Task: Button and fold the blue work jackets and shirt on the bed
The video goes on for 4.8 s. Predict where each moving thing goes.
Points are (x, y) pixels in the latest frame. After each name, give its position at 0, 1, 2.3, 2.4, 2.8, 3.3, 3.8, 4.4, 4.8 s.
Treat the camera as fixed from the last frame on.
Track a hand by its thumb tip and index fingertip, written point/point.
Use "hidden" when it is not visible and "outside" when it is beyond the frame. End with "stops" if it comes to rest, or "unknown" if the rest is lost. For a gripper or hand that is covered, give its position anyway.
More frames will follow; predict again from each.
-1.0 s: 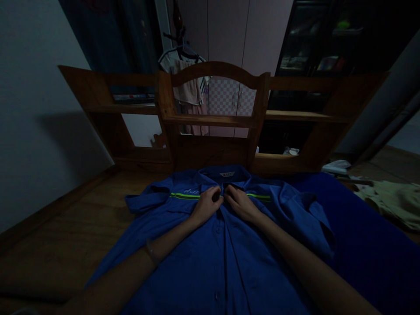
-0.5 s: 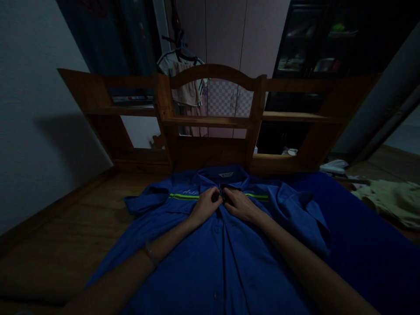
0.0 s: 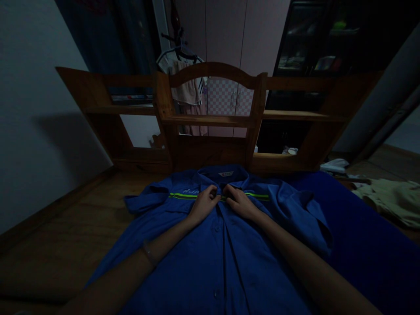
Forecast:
blue work shirt with neon stripe: (220, 249) (219, 248) (213, 235) (214, 235) (215, 238) (219, 242) (219, 244) (218, 247) (218, 248)
left hand: (220, 196)/(220, 193) (214, 187)/(211, 173) (215, 209)/(214, 207) (213, 212)/(213, 209) (215, 216)/(214, 212) (215, 206)/(220, 204) (218, 209)/(220, 206) stops
right hand: (228, 200)/(225, 196) (236, 190)/(238, 178) (233, 209)/(225, 211) (233, 210)/(225, 211) (229, 214)/(219, 211) (229, 205)/(225, 202) (225, 208)/(225, 208) stops

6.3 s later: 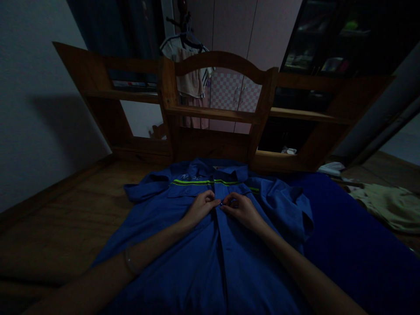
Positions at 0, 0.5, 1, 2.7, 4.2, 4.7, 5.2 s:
blue work shirt with neon stripe: (219, 242) (218, 242) (218, 243) (218, 246) (217, 220) (214, 224) (218, 219)
left hand: (221, 200)/(215, 202) (221, 201)/(217, 196) (223, 201)/(220, 195) (223, 202)/(222, 202) unknown
right hand: (223, 208)/(224, 204) (222, 207)/(225, 204) (226, 203)/(226, 206) (227, 198)/(231, 209) (280, 156)/(284, 153) (230, 213)/(228, 218) (237, 207)/(234, 194)

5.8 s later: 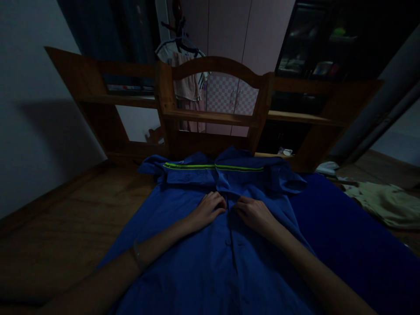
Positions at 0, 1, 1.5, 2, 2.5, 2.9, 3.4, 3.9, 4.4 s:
left hand: (227, 209)/(226, 210) (222, 202)/(224, 201) (224, 210)/(226, 207) (226, 201)/(225, 204) (227, 207)/(223, 203) (226, 208)/(222, 203) (228, 209)/(223, 203) (227, 212)/(228, 203) (227, 209)/(228, 205)
right hand: (238, 209)/(234, 211) (240, 199)/(232, 195) (233, 209)/(228, 207) (229, 210)/(229, 206) (229, 211)/(229, 207) (229, 209)/(230, 207) (231, 205)/(233, 211) (231, 207)/(232, 214) (246, 193)/(245, 200)

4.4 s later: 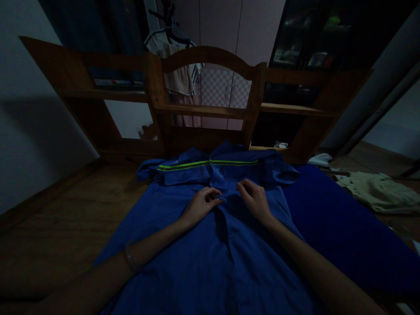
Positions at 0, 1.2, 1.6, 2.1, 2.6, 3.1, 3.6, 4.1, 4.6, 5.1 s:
blue work shirt with neon stripe: (217, 227) (216, 228) (216, 228) (217, 228) (217, 228) (215, 228) (211, 222) (211, 224) (212, 224) (213, 220)
left hand: (222, 201)/(223, 197) (219, 201)/(221, 198) (222, 203)/(225, 196) (222, 203)/(223, 200) (220, 202)/(224, 200) (221, 199)/(220, 192) (221, 218)/(223, 204) (223, 218)/(224, 217) (224, 216)/(225, 213) (219, 211)/(222, 206)
right hand: (240, 185)/(239, 191) (225, 204)/(224, 199) (226, 205)/(227, 200) (227, 206)/(226, 202) (228, 205)/(227, 205) (230, 201)/(228, 199) (229, 184)/(228, 181) (239, 223)/(232, 226) (236, 225)/(226, 218) (233, 189)/(232, 198)

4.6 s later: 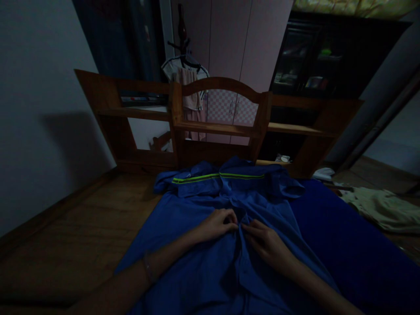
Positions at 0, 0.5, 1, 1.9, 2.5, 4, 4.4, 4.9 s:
left hand: (238, 227)/(238, 225) (233, 222)/(234, 218) (234, 223)/(234, 214) (231, 221)/(238, 211) (235, 221)/(241, 219) (235, 221)/(242, 220) (236, 222)/(242, 220) (236, 225)/(242, 220)
right hand: (250, 237)/(240, 229) (247, 202)/(245, 210) (238, 220)/(236, 219) (238, 220)/(239, 219) (247, 222)/(244, 222) (246, 216)/(248, 224) stops

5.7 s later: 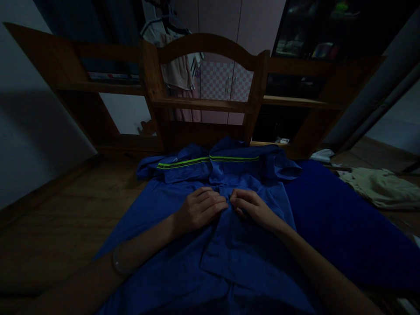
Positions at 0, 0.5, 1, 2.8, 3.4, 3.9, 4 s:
blue work shirt with neon stripe: (217, 224) (216, 225) (217, 226) (210, 231) stops
left hand: (219, 211)/(228, 206) (219, 212)/(228, 208) (224, 214)/(229, 214) outside (233, 299)/(233, 307) (233, 301)/(232, 306) (236, 307)/(236, 310)
right hand: (233, 199)/(235, 207) (233, 200)/(235, 207) (235, 192)/(242, 202) outside/(254, 301) (265, 304)/(255, 296) (252, 314)/(240, 301) (252, 309)/(244, 303)

